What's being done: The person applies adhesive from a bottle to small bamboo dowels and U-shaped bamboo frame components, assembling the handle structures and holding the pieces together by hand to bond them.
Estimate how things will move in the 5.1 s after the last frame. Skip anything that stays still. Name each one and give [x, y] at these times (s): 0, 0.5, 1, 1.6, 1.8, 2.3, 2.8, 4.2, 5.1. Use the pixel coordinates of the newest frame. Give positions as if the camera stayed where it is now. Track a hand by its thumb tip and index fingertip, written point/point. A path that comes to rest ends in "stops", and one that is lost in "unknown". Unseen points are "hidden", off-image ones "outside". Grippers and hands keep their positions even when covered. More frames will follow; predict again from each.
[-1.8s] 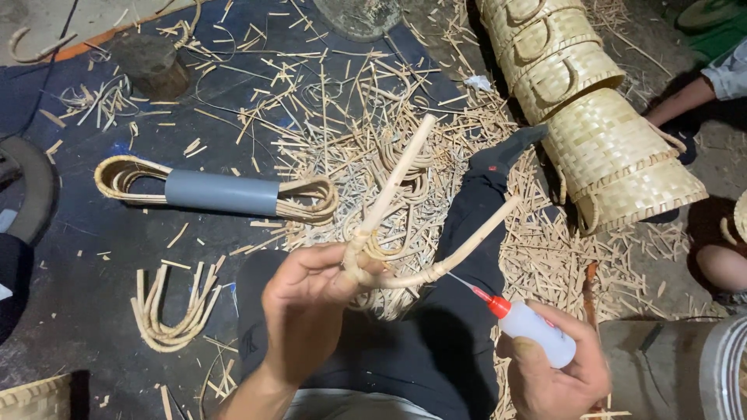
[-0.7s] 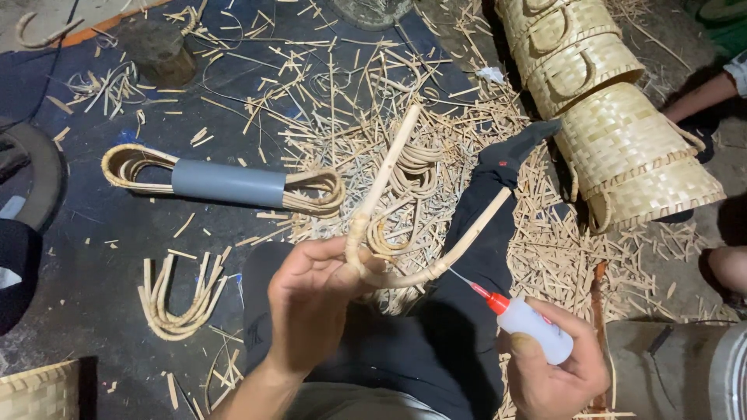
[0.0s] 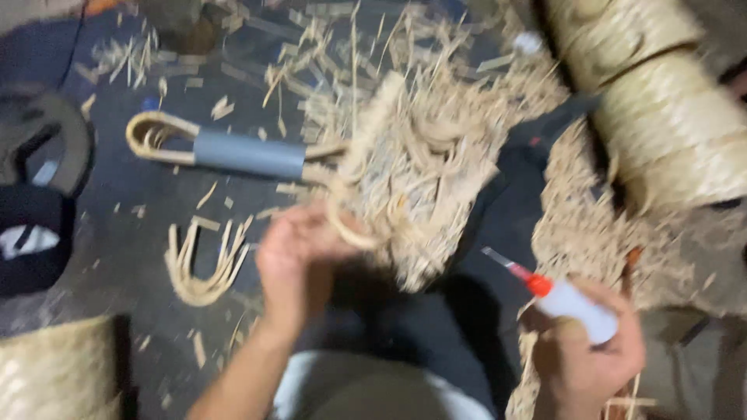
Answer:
white glue bottle with red cap: [572, 307] [562, 294] [579, 300] [586, 296] [609, 306] [722, 374] outside [619, 295] [608, 300]
U-shaped bamboo handle: [343, 229] [193, 290] [204, 285] [204, 285] [204, 285] [204, 285] hidden hidden hidden
U-shaped bamboo handle: hidden hidden [380, 225] [368, 227] [393, 236] [483, 297] [517, 349] [491, 227] [500, 241]
left hand: [317, 227]/[322, 210] [235, 242]/[215, 231] [397, 246]/[390, 242] [364, 225]/[368, 212] [387, 233]/[392, 217] [469, 316]/[477, 285] [509, 377]/[519, 329] [481, 250]/[479, 229] [492, 259]/[490, 239]
right hand: [566, 314]/[573, 291] [572, 308]/[561, 297] [591, 312]/[574, 300] [603, 310]/[577, 290] [631, 324]/[601, 299] outside/[704, 346] outside [616, 301]/[617, 276] [592, 301]/[617, 282]

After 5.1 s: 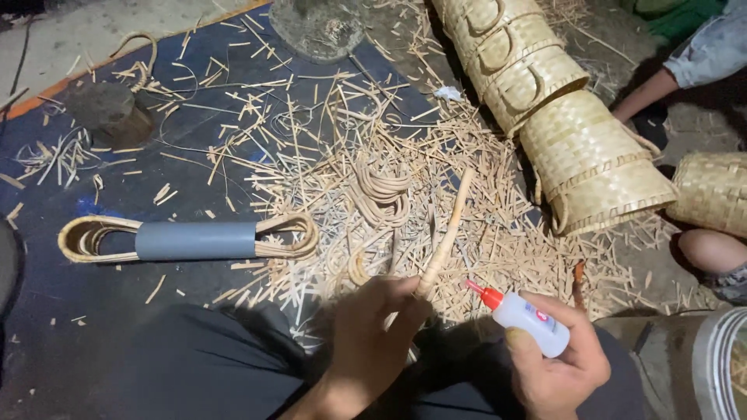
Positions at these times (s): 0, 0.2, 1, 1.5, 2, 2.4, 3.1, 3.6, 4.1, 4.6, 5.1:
white glue bottle with red cap: [528, 322] [528, 323] [528, 324] [542, 328] [543, 326] [542, 327] [538, 326] [541, 324] [537, 322] [542, 324] [564, 318]
U-shaped bamboo handle: [426, 286] [425, 286] [424, 287] [424, 283] [427, 283] [426, 286] [419, 286] [379, 277] [376, 281] [379, 279] [297, 282]
left hand: [422, 305]/[417, 287] [425, 306]/[418, 286] [423, 309]/[418, 292] [420, 308]/[414, 291] [416, 310]/[411, 289] [414, 311]/[410, 288] [413, 307]/[408, 288] [375, 273]/[378, 269] [364, 285]/[364, 267] [368, 284]/[367, 266] [304, 294]/[302, 286]
right hand: [514, 326]/[532, 303] [514, 328]/[535, 305] [515, 328]/[534, 307] [532, 334]/[540, 311] [534, 330]/[544, 308] [533, 329]/[541, 308] [531, 330]/[539, 309] [532, 330]/[539, 306] [527, 327]/[536, 304] [531, 330]/[544, 305] [558, 325]/[554, 313]

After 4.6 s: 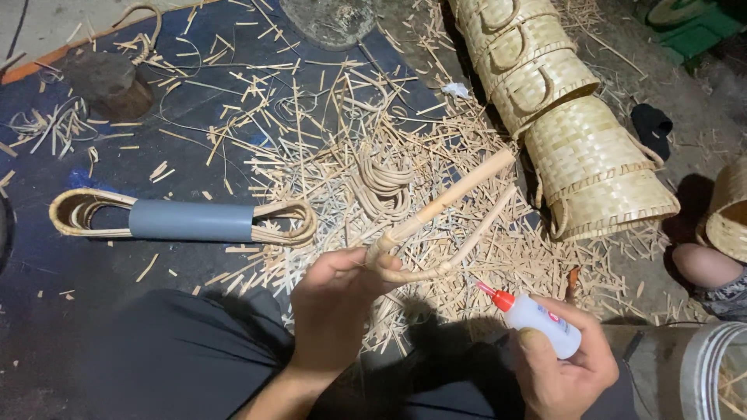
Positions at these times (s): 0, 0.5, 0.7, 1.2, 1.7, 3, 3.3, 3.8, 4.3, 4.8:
white glue bottle with red cap: [540, 323] [562, 319] [572, 294] [565, 302] [581, 286] [522, 344] stops
U-shaped bamboo handle: [383, 271] [299, 269] outside hidden hidden hidden hidden hidden hidden hidden
left hand: [372, 274]/[371, 257] [306, 282]/[304, 273] outside [114, 377]/[118, 379] [322, 261]/[312, 267] [418, 314]/[414, 297] [426, 322]/[415, 302] [425, 327]/[416, 306] stops
right hand: [529, 329]/[543, 305] [556, 325]/[552, 313] [586, 326]/[560, 306] [581, 337]/[557, 321] [575, 303]/[569, 292] [513, 354]/[525, 325] [509, 353]/[523, 323] [503, 348]/[521, 323] [503, 349]/[521, 324] [509, 352]/[523, 328]

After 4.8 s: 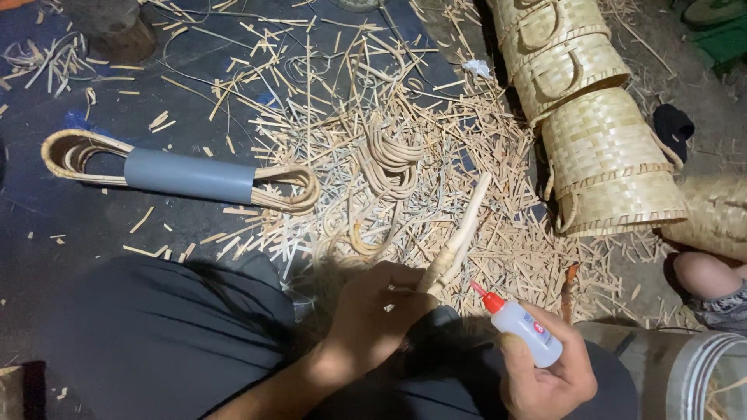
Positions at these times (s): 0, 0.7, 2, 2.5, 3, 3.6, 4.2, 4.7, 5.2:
white glue bottle with red cap: [525, 330] [534, 331] [549, 328] [537, 319] [533, 320] [534, 319] [531, 319] [527, 321] [522, 322]
U-shaped bamboo handle: [430, 283] [423, 279] [402, 262] [388, 256] [389, 258] [388, 258] [389, 261] [388, 262] [382, 266]
left hand: [428, 301]/[423, 282] [420, 295]/[417, 278] [405, 272]/[402, 257] [372, 266]/[376, 251] [387, 263]/[380, 247] [380, 262]/[377, 245] [384, 265]/[379, 251] [382, 260]/[378, 249] [377, 264]/[371, 252]
right hand: [513, 333]/[530, 312] [525, 333]/[537, 312] [540, 332]/[542, 312] [526, 321]/[540, 300] [524, 323]/[535, 301] [524, 322]/[536, 303] [521, 321]/[535, 302] [520, 323]/[532, 300] [512, 325]/[525, 304]

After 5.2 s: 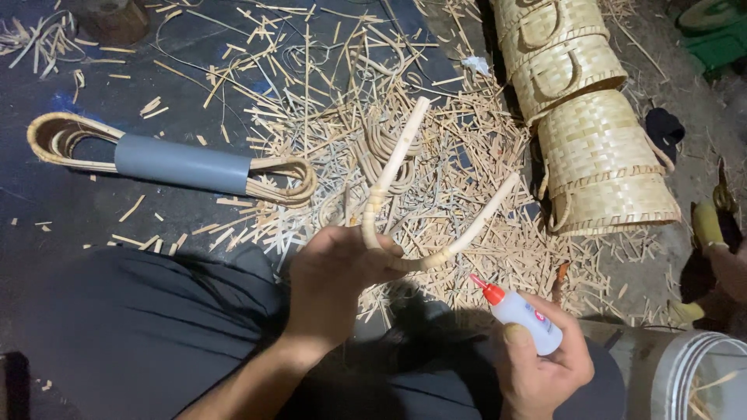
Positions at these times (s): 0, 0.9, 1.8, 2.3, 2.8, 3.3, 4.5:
white glue bottle with red cap: [524, 321] [543, 275] [580, 269] [583, 276] [539, 310] [519, 329] [521, 329]
U-shaped bamboo handle with yellowish bend: hidden [375, 223] [363, 225] [377, 196] [465, 266] [431, 291] [427, 295]
left hand: [380, 255]/[375, 244] [44, 266]/[48, 265] [354, 233]/[337, 239] [344, 181]/[341, 178] [420, 261]/[424, 247] [428, 286]/[429, 280] [427, 291]/[428, 283]
right hand: [514, 323]/[528, 303] [557, 302]/[536, 280] [601, 287]/[576, 273] [605, 298]/[575, 276] [537, 312]/[535, 296] [507, 328]/[528, 307] [505, 326]/[528, 313]

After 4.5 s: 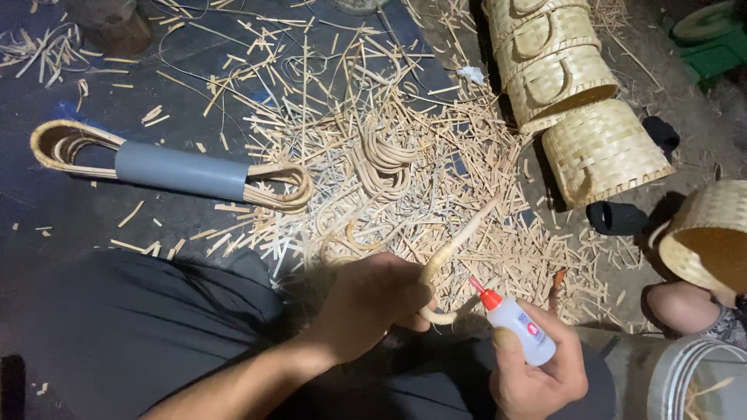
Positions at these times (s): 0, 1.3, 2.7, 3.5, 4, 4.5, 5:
white glue bottle with red cap: [518, 328] [525, 328] [534, 331] [543, 320] [528, 320] stops
U-shaped bamboo handle with yellowish bend: [425, 294] [420, 303] [417, 287] [375, 243] stops
left hand: [424, 292]/[425, 284] [418, 292]/[422, 290] [416, 292]/[422, 279] [368, 247]/[380, 231] stops
right hand: [502, 325]/[525, 312] [513, 326]/[529, 312] [527, 331]/[534, 314] [543, 329]/[536, 302] [519, 321]/[527, 300] stops

